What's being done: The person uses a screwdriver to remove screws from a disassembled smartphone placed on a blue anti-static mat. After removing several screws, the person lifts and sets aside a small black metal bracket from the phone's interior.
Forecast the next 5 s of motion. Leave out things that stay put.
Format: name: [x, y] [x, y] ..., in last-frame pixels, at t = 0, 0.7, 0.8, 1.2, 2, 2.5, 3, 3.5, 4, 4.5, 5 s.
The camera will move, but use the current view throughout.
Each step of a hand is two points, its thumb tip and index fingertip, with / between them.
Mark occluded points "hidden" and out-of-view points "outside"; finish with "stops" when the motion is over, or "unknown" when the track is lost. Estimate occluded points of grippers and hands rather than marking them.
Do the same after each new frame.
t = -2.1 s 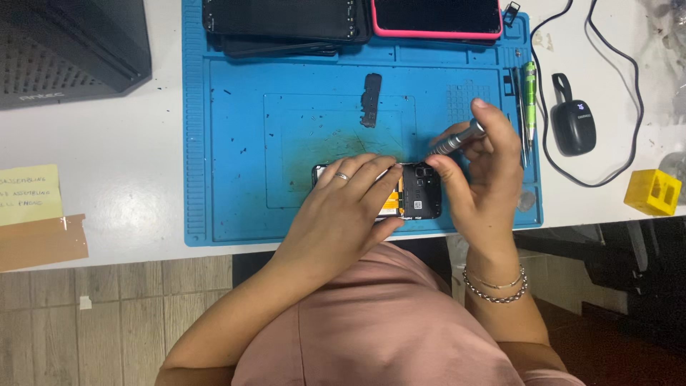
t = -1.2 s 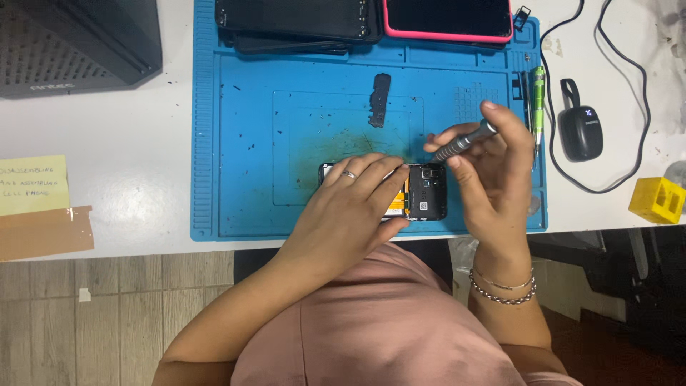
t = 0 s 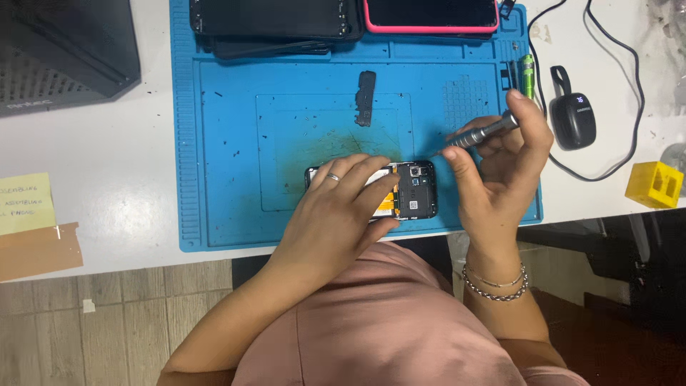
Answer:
gray metal precision screwdriver: [478, 135] [451, 139] [452, 140] [451, 141] [452, 139] [454, 137] [454, 138] [461, 135] [461, 136] [463, 134] [464, 122]
left hand: [393, 222]/[395, 178] [396, 223]/[396, 175] [396, 222]/[396, 176] [395, 222]/[396, 178] [395, 223]/[394, 177] [393, 223]/[394, 178] [393, 223]/[393, 177] [394, 223]/[394, 178] [394, 222]/[394, 177] [394, 224]/[394, 177] [419, 219]/[401, 157]
right hand: [449, 145]/[513, 98] [441, 151]/[473, 103] [427, 154]/[476, 107] [420, 170]/[473, 104] [453, 151]/[473, 102] [460, 146]/[478, 99] [452, 151]/[481, 101] [444, 149]/[491, 97] [443, 151]/[489, 102] [446, 147]/[496, 97] [446, 129]/[501, 87]

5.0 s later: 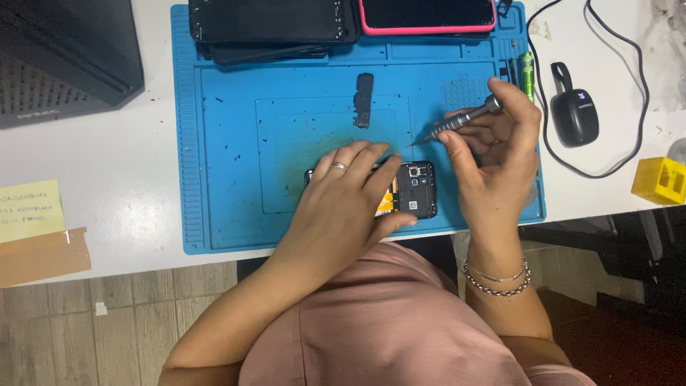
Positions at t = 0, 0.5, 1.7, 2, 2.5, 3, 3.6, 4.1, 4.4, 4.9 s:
gray metal precision screwdriver: [460, 121] [485, 127] [473, 139] stops
right hand: [442, 129]/[495, 86] [470, 134]/[523, 90] [449, 150]/[495, 108] [469, 153]/[499, 107] [455, 161]/[498, 113] [440, 162]/[496, 112] [450, 152]/[506, 102] [461, 154]/[516, 100] [448, 151]/[514, 95] [453, 155]/[506, 103]

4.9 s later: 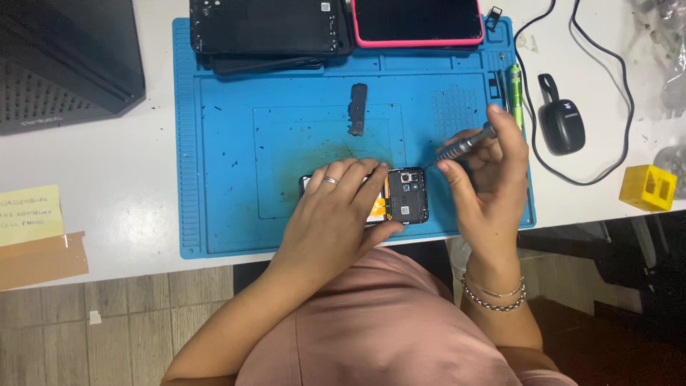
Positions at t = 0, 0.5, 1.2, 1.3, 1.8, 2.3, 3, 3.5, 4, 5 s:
right hand: [443, 160]/[491, 111] [446, 168]/[478, 128] [436, 163]/[489, 118] [443, 161]/[496, 114] [447, 161]/[506, 115] [445, 162]/[503, 117] [444, 163]/[496, 118] [454, 165]/[492, 120] [448, 161]/[500, 110] [454, 159]/[501, 110]

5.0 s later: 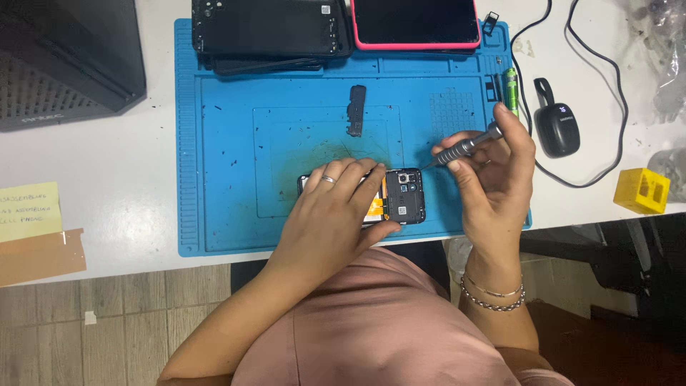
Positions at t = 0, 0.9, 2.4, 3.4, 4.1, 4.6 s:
right hand: [452, 159]/[498, 111] [446, 166]/[493, 114] [445, 159]/[502, 114] [434, 162]/[489, 114] [428, 168]/[488, 113] [438, 163]/[496, 112]

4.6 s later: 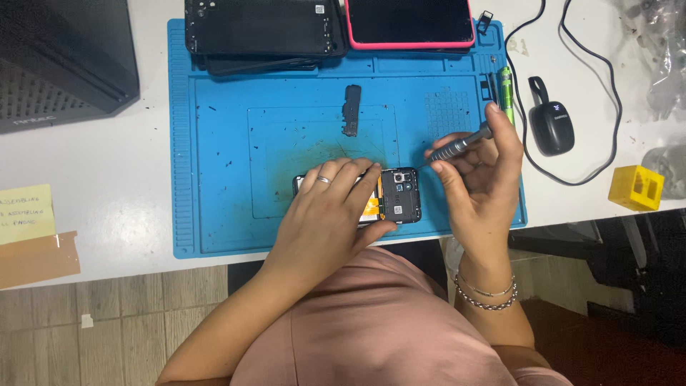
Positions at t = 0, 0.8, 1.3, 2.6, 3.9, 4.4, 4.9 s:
gray metal precision screwdriver: [458, 146] [452, 144] [452, 144] [459, 141] [456, 162] [453, 167] [450, 168]
right hand: [434, 162]/[491, 110] [424, 165]/[479, 109] [430, 158]/[484, 109] [441, 157]/[488, 104] [434, 179]/[491, 133] [442, 183]/[479, 145] [442, 183]/[474, 147]

